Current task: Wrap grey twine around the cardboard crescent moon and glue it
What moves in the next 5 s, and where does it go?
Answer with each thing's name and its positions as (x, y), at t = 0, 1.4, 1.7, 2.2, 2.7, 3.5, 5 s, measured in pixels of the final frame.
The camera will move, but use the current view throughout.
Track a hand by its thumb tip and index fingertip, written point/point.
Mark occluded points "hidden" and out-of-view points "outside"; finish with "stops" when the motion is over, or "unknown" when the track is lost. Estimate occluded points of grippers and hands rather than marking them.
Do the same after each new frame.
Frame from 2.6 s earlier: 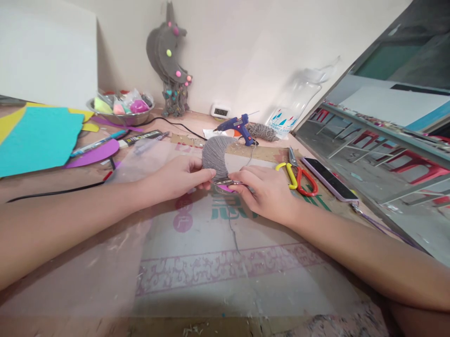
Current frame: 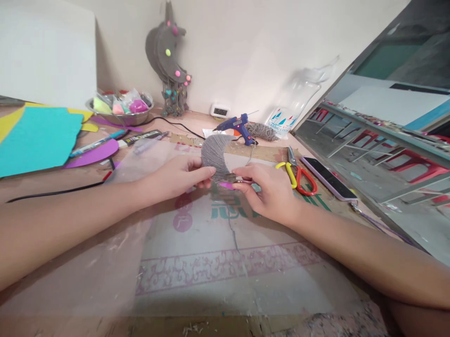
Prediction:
twine-wrapped crescent moon: (212, 155) (203, 139) (200, 139) (201, 139) (202, 141) (207, 143) (197, 139)
pink craft knife: (239, 179) hidden hidden (207, 167) stops
ball of grey twine: (260, 131) (260, 131) (260, 131) (260, 131) (260, 131) (287, 123) (270, 141)
left hand: (216, 170)/(208, 186) (211, 159)/(202, 171) (209, 150)/(201, 166) (211, 148)/(201, 165) (209, 150)/(198, 167) (215, 153)/(204, 170) (202, 148)/(194, 164)
right hand: (235, 185)/(234, 177) (229, 134)/(220, 152) (226, 158)/(228, 168) (258, 130)/(257, 129) (262, 149)/(256, 149) (376, 41)/(350, 60) unknown

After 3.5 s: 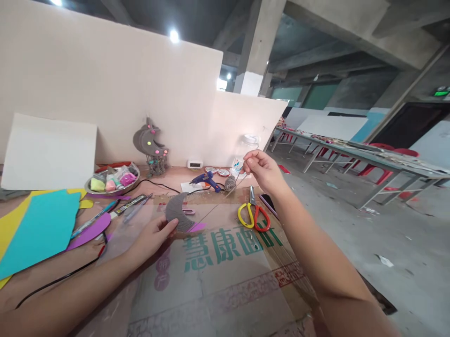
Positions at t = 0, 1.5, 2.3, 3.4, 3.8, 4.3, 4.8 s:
twine-wrapped crescent moon: (175, 213) (169, 208) (137, 180) stops
blue hot glue gun: (205, 179) hidden (195, 198) (191, 204) (193, 205) (194, 202) (195, 201)
left hand: (180, 220)/(174, 233) (173, 215)/(168, 227) (139, 185)/(134, 200) (145, 189)/(141, 204) (144, 188)/(139, 203) stops

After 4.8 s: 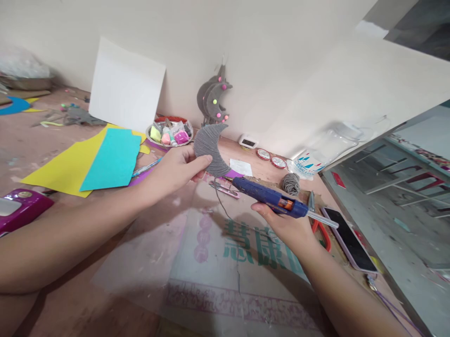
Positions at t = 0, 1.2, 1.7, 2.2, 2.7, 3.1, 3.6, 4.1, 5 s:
twine-wrapped crescent moon: (206, 149) (205, 150) (206, 150) (204, 148) (205, 149) (203, 148) (200, 137) (213, 164) (217, 190)
blue hot glue gun: (271, 198) (277, 191) (277, 191) (272, 198) (270, 198) (308, 173) (260, 159) (259, 164) (266, 178)
left hand: (211, 158)/(200, 175) (210, 158)/(198, 175) (210, 158)/(199, 175) (209, 156)/(197, 174) (210, 158)/(198, 177) (207, 154)/(197, 171) (201, 146)/(192, 163) (217, 172)/(206, 185) (227, 210)/(218, 213)
right hand: (250, 202)/(253, 205) (255, 196)/(257, 192) (258, 192)/(261, 192) (252, 202)/(255, 208) (248, 202)/(250, 202) (287, 175)/(283, 184) (259, 165)/(262, 164) (269, 171)/(275, 162) (229, 239)/(227, 241)

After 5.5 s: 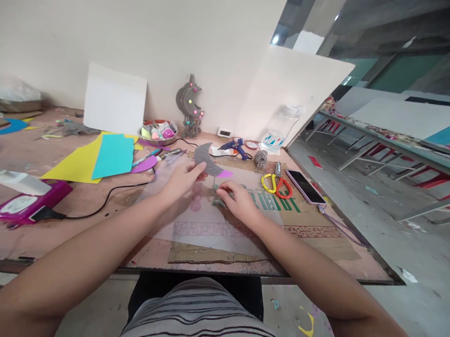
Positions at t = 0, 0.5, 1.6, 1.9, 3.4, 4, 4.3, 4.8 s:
twine-wrapped crescent moon: (204, 159) (205, 162) (212, 161) (212, 159) (215, 168) (215, 166) (214, 164) (214, 162)
left hand: (208, 163)/(206, 174) (208, 170)/(206, 152) (217, 184)/(216, 171) (216, 183)/(214, 170) (208, 172)/(213, 171) (210, 171)/(214, 171) (211, 172)/(214, 167) (216, 168)/(215, 162)
right hand: (218, 190)/(217, 191) (217, 193)/(215, 198) (236, 181)/(230, 180) (233, 181)/(228, 177) (234, 179)/(236, 184) (233, 181)/(227, 174) (227, 189)/(227, 194) (228, 185)/(227, 190)

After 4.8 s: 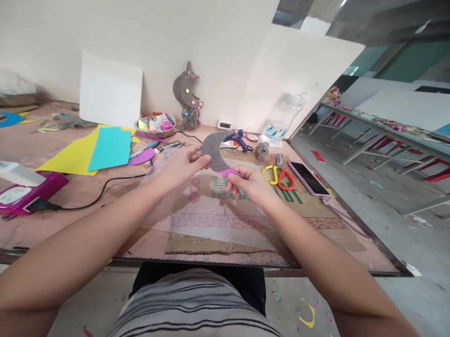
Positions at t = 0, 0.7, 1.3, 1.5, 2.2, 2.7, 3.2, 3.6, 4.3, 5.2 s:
twine-wrapped crescent moon: (212, 151) (223, 165) (210, 152) (209, 152) (206, 150) (206, 146) (208, 145) (206, 143) (206, 145) (211, 150)
left hand: (213, 157)/(213, 152) (199, 158)/(195, 167) (209, 157)/(207, 163) (210, 157)/(204, 165) (204, 149)/(199, 162) (201, 147)/(200, 158) (207, 153)/(205, 160) (202, 151)/(200, 160) (202, 151)/(199, 159) (207, 156)/(204, 164)
right hand: (227, 175)/(226, 181) (228, 173)/(228, 179) (226, 177)/(225, 185) (225, 178)/(225, 185) (242, 160)/(235, 166) (236, 163)/(239, 170) (231, 169)/(230, 174) (249, 155)/(248, 150) (231, 168)/(231, 174) (229, 176)/(230, 174)

